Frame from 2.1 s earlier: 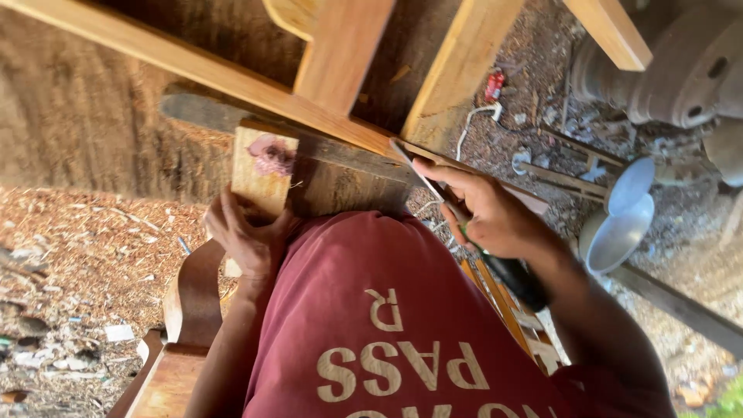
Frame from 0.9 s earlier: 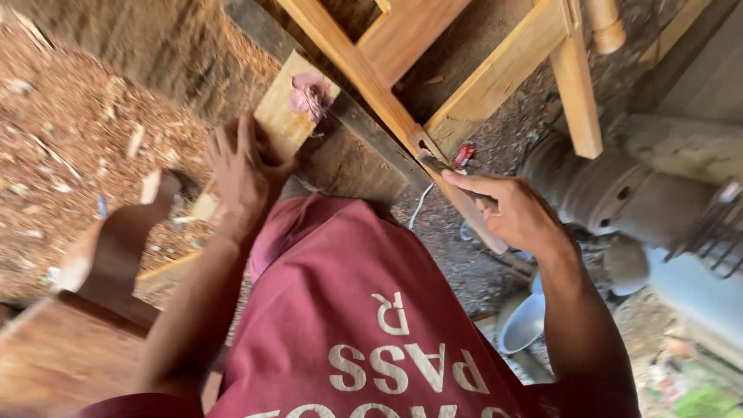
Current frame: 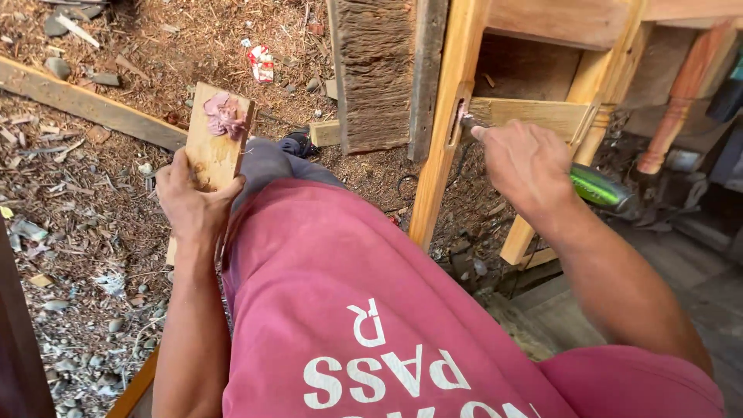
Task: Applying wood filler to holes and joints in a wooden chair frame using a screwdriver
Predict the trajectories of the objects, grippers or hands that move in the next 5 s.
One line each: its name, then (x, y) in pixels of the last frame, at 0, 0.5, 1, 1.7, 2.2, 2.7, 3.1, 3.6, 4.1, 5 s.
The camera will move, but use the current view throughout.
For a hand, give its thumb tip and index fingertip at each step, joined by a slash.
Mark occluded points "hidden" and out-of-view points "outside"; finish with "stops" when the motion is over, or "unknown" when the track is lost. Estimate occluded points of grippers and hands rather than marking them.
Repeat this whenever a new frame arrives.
wooden board with pink filler: (211, 160) (188, 206) (177, 235) (194, 245) (306, 256) (468, 271) (481, 280) (517, 251) (484, 247) (478, 242)
green-handled chisel-like screwdriver: (551, 172) (534, 146) (544, 148) (531, 191) (542, 263) (557, 326) (564, 338) (613, 290) (680, 166) (696, 128)
left hand: (244, 180)/(189, 151) (221, 221)/(170, 200) (211, 245)/(165, 230) (223, 257)/(178, 239) (323, 278)/(285, 244) (466, 296)/(461, 252) (479, 296)/(485, 261) (518, 269)/(508, 240) (492, 260)/(474, 240) (491, 251)/(465, 235)
right hand: (488, 128)/(496, 149) (497, 133)/(492, 156) (503, 134)/(501, 155) (514, 175)/(466, 153) (556, 270)/(516, 235) (558, 349)/(542, 300) (556, 331)/(541, 303) (602, 285)/(574, 265) (659, 161)/(631, 148) (650, 127)/(643, 136)

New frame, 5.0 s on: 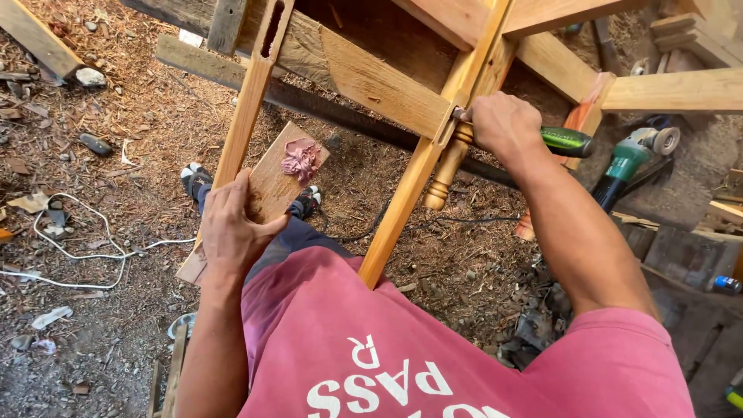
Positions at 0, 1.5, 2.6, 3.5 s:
wooden board with pink filler: (267, 195) (300, 213) (556, 246) (570, 123)
green-handled chisel-like screwdriver: (525, 131) (418, 342) (517, 313) (543, 260)
left hand: (285, 218)/(247, 173) (293, 221)/(259, 182) (513, 227)/(481, 200) (555, 114)/(525, 85)
right hand: (482, 117)/(479, 134) (420, 307)/(426, 282) (517, 297)/(527, 275) (536, 272)/(549, 245)

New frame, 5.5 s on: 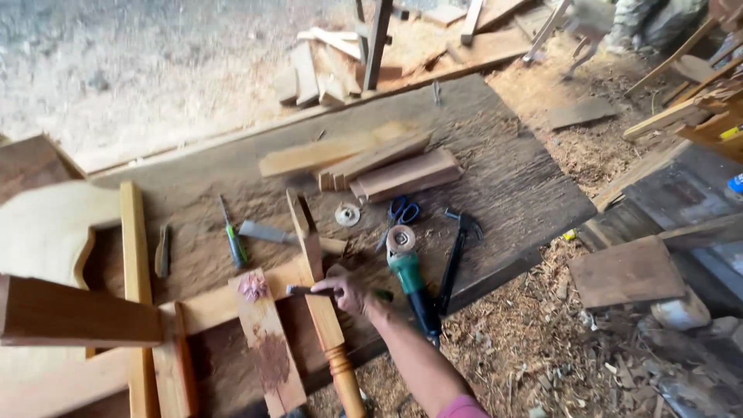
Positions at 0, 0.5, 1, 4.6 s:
right hand: (335, 291)/(312, 288) (375, 278)/(358, 266) unknown

